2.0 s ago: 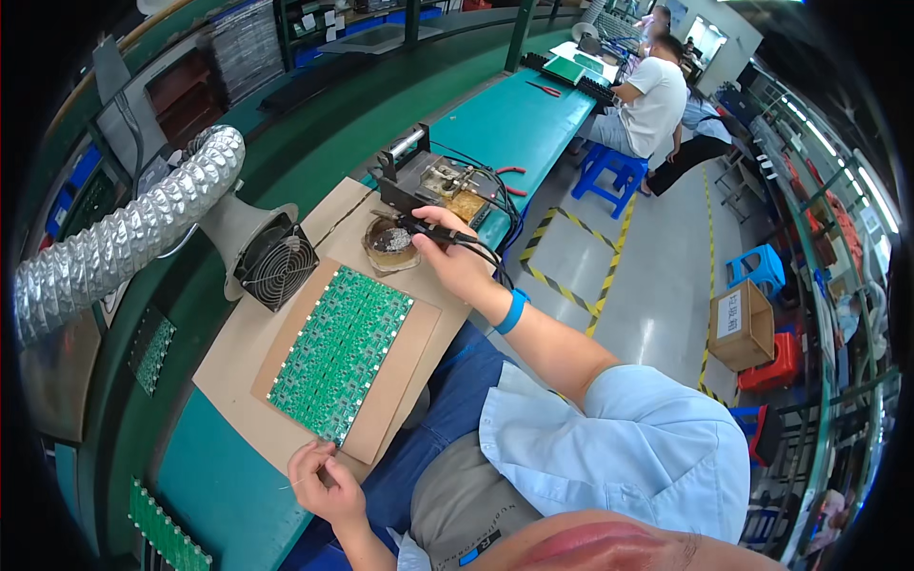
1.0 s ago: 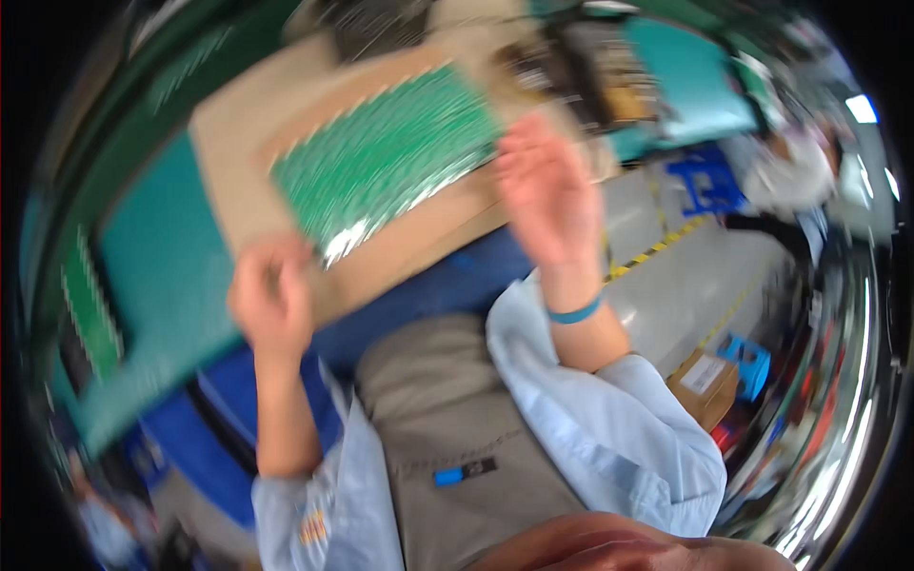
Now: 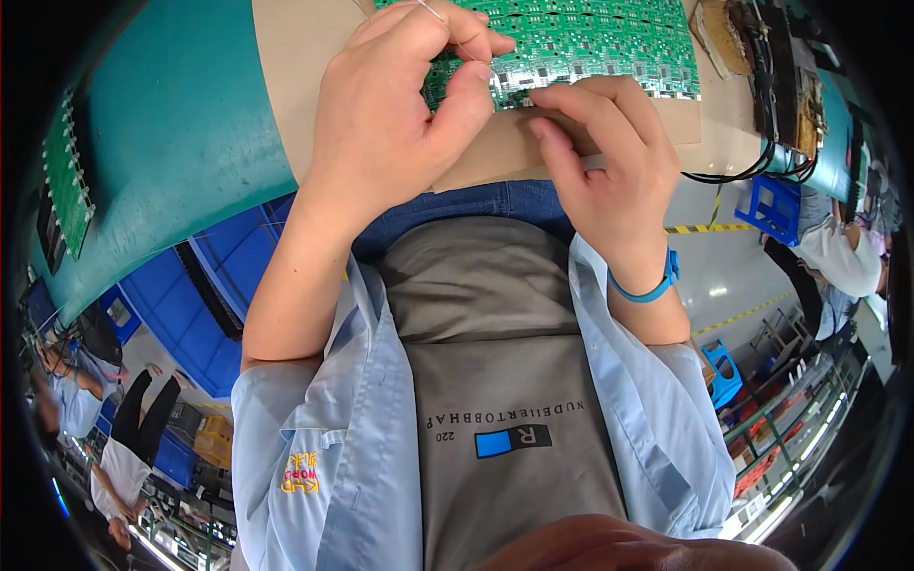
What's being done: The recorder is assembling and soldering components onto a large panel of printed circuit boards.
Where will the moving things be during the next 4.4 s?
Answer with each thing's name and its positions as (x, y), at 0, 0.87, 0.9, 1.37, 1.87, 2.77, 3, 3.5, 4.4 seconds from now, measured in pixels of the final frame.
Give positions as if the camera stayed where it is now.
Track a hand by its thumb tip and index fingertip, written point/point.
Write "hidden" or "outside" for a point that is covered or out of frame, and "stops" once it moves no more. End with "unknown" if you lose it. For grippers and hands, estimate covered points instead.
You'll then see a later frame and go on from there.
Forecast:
green circuit board panel: (571, 43) (573, 37) (573, 34) (572, 30) (607, 46) (495, 68) (497, 72) (541, 45) (528, 11)
thin solder wire: (430, 9) hidden hidden hidden hidden hidden hidden (426, 26) (263, 132)
left hand: (478, 72)/(479, 57) (474, 57)/(480, 54) (474, 57)/(479, 53) (471, 55)/(478, 48) (437, 57)/(442, 50) (443, 43)/(454, 36) (449, 44)/(462, 36) (468, 61)/(475, 30) (433, 115)/(426, 84)
right hand: (550, 120)/(549, 106) (529, 112)/(517, 98) (530, 112)/(516, 97) (537, 107)/(525, 100) (505, 96)/(513, 93) (541, 99)/(546, 95) (552, 110)/(554, 102) (539, 108)/(531, 94) (567, 99)/(564, 80)

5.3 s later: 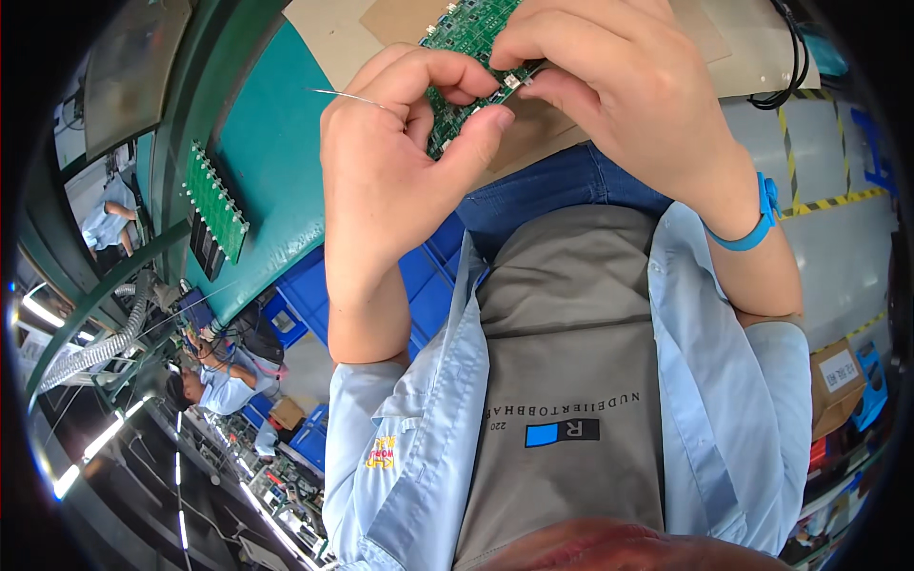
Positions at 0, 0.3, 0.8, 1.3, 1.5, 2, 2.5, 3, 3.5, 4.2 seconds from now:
green circuit board panel: (478, 31) (480, 28) (482, 27) (488, 27) (488, 27) (521, 19) (520, 17) (520, 19) (504, 19) (481, 66)
thin solder wire: (350, 97) (361, 95) (403, 87) (414, 101) (417, 102) (421, 102) (448, 84) (447, 87) (412, 98) hidden
left hand: (486, 121)/(482, 91) (493, 119)/(487, 96) (493, 124)/(488, 95) (498, 127)/(495, 106) (500, 129)/(497, 107) (505, 137)/(503, 112) (494, 131)/(495, 110) (492, 131)/(492, 119) (493, 127)/(491, 112) (403, 160)/(495, 125)
right hand: (548, 77)/(541, 65) (539, 84)/(533, 77) (532, 79)/(523, 63) (533, 76)/(520, 50) (539, 77)/(521, 48) (537, 79)/(512, 45) (529, 82)/(496, 38) (522, 67)/(496, 32) (526, 76)/(502, 45) (510, 103)/(495, 86)

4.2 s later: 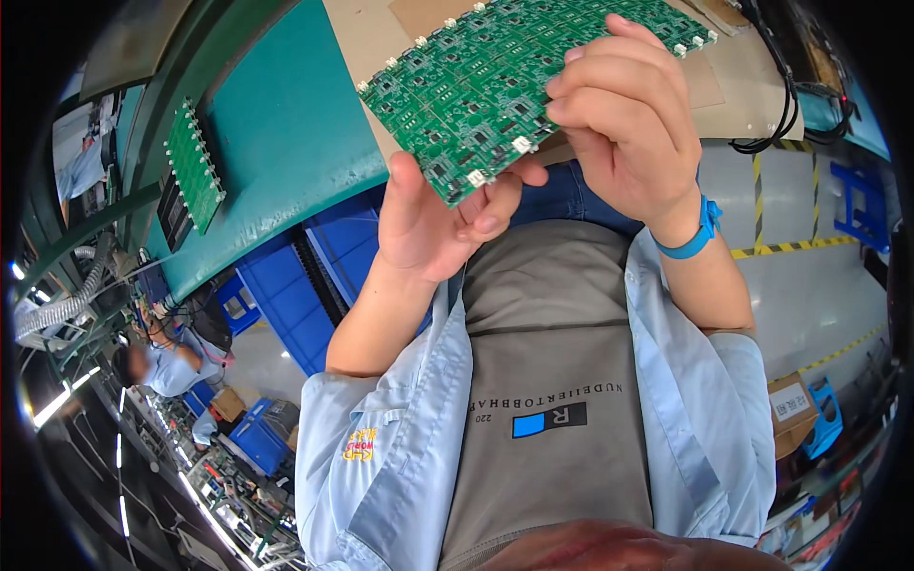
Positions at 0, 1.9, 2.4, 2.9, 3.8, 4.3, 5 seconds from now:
green circuit board panel: (514, 74) (395, 91) (395, 91) (395, 91) (417, 89) (416, 99) (441, 111)
left hand: (418, 146)/(505, 130) (502, 189)/(446, 83) (500, 190)/(447, 86) (498, 195)/(444, 88) (498, 181)/(469, 78) (508, 183)/(456, 81) (514, 162)/(509, 108)
right hand: (539, 111)/(530, 94) (550, 167)/(562, 143) (548, 164)/(561, 136) (546, 174)/(555, 143) (555, 139)/(547, 127) (556, 133)/(552, 126) (560, 128)/(557, 122)

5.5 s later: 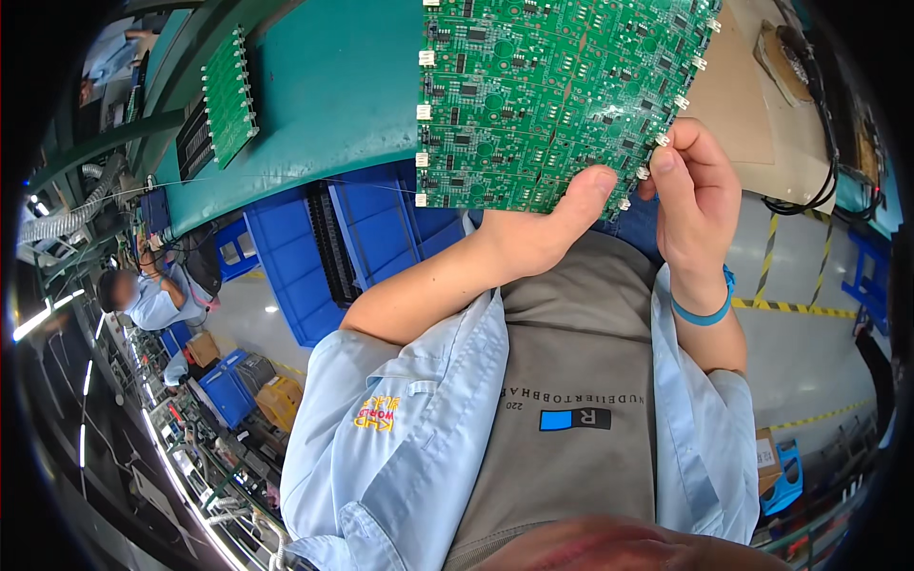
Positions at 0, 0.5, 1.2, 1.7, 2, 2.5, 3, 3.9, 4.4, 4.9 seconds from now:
green circuit board panel: (560, 93) (564, 82) (569, 68) (752, 175) (759, 185) (742, 191) (722, 213) (692, 204) (689, 202) (706, 208)
thin solder wire: hidden hidden hidden (558, 132) (565, 139) (541, 123) (485, 142) (466, 124) (468, 117) hidden

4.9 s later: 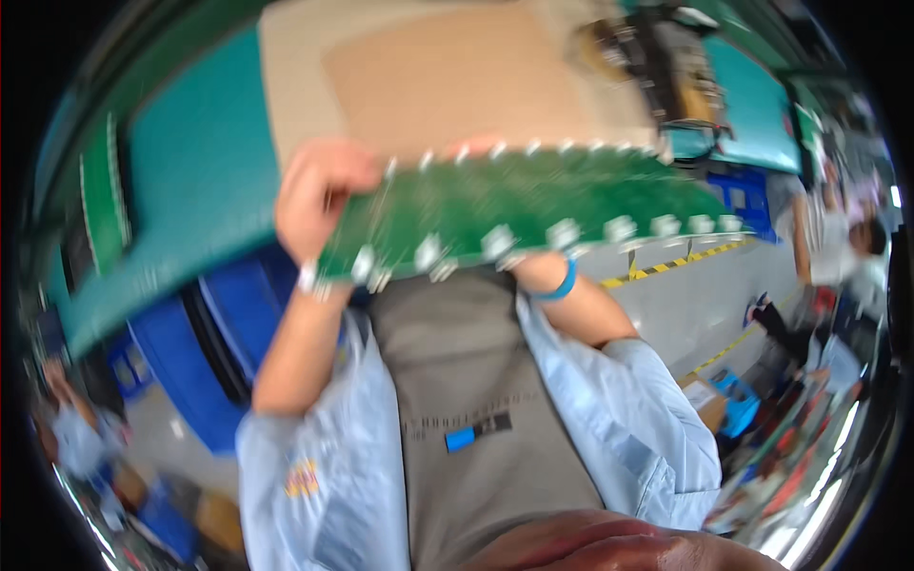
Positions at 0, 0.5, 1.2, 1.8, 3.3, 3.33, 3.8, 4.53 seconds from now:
green circuit board panel: (528, 203) (610, 255) (505, 119) (309, 88) outside outside outside hidden
left hand: (380, 175)/(372, 179) (258, 193)/(254, 180) (161, 238)/(152, 220) (174, 248)/(174, 222) (204, 9)/outside outside outside (277, 190)/(266, 161)
right hand: (455, 192)/(450, 158) (465, 230)/(456, 218) (488, 177)/(460, 144) (478, 137)/(448, 128) (518, 148)/(499, 130) (518, 147)/(500, 130) (510, 148)/(492, 132) (499, 153)/(482, 136)

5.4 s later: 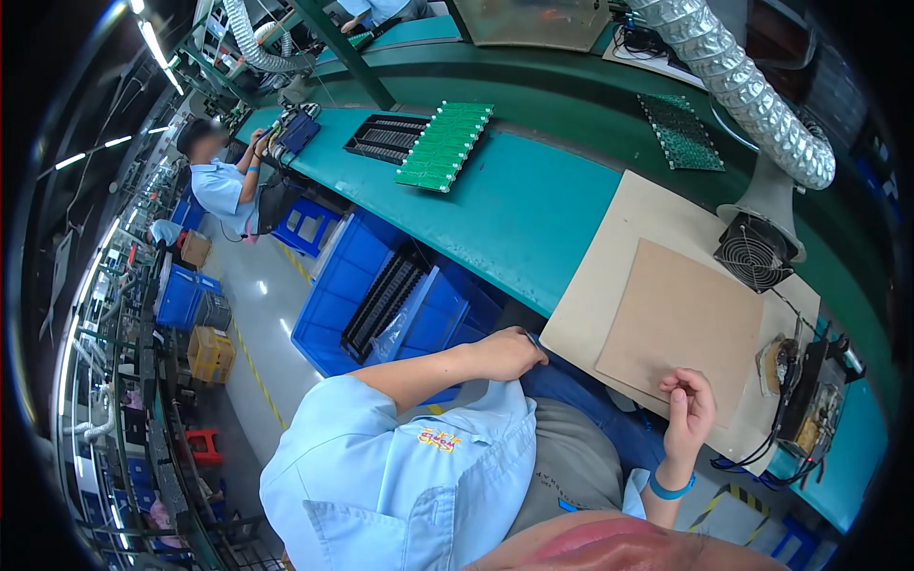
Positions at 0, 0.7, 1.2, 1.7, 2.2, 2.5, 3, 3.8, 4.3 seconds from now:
left hand: (534, 367)/(539, 362) (538, 373)/(545, 362) (522, 374)/(537, 367) (463, 156)/(439, 128) (456, 130)/(419, 107) (467, 140)/(419, 110) (474, 147)/(420, 116) (477, 142)/(429, 111) (476, 147)/(429, 115)

